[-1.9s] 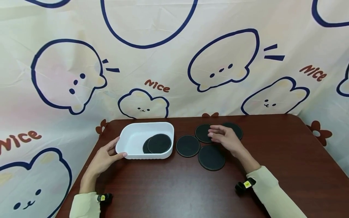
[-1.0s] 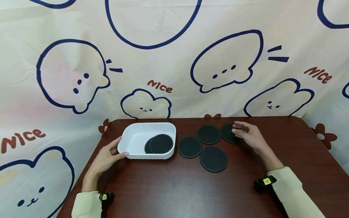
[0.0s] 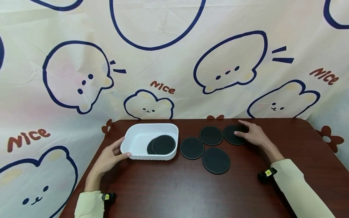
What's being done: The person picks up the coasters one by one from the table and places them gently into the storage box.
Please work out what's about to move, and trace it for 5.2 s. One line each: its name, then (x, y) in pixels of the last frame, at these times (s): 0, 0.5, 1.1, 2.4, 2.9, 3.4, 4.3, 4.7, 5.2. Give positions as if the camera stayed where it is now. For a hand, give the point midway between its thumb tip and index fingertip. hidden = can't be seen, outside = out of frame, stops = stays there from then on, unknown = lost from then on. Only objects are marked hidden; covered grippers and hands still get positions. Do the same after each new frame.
round black coaster: (236, 135) (236, 136) (238, 138) (239, 139) (237, 137) (235, 135) (232, 136) (227, 138) (219, 140)
right hand: (233, 127) (231, 130) (236, 130) (240, 131) (238, 129) (238, 128) (235, 128) (229, 130) (222, 131)

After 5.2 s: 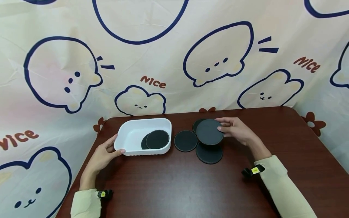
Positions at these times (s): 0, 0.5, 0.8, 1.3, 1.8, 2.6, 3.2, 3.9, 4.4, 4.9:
round black coaster: (210, 132) (202, 133) (198, 132) (191, 133) (185, 133) (175, 134) (168, 135) (162, 136) (158, 135) (154, 133)
right hand: (213, 123) (205, 125) (201, 124) (195, 124) (189, 125) (178, 125) (171, 126) (166, 128) (163, 127) (158, 126)

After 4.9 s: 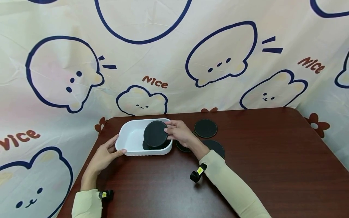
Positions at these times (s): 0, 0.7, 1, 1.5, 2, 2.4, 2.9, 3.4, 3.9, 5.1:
right hand: (160, 126) (156, 128) (156, 127) (167, 125) (180, 125) (188, 126) (201, 129) (213, 131) (213, 137) (209, 147)

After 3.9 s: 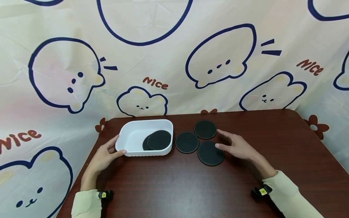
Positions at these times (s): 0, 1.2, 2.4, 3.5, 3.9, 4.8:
round black coaster: (211, 153) (211, 153) (215, 152) (214, 147) (214, 145) (204, 137)
right hand: (213, 137) (209, 148) (214, 145) (216, 139) (217, 137) (209, 130)

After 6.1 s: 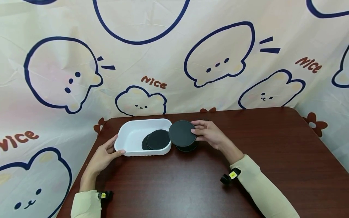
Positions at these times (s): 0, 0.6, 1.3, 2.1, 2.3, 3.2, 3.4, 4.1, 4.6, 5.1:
round black coaster: (183, 133) (171, 134) (160, 135) (152, 134) (151, 134) (149, 137) (148, 138) (151, 138) stops
right hand: (187, 126) (175, 127) (166, 128) (157, 127) (156, 127) (152, 130) (152, 130) (153, 127) (161, 122) (178, 119)

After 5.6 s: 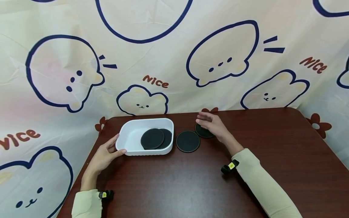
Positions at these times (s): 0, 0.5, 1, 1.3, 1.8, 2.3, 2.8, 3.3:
round black coaster: (206, 129) (206, 129) (206, 129) (206, 129) (206, 128) (208, 129) (210, 128) (214, 128)
right hand: (194, 116) (205, 116) (205, 117) (202, 119) (201, 123) (203, 122) (207, 119) (212, 120)

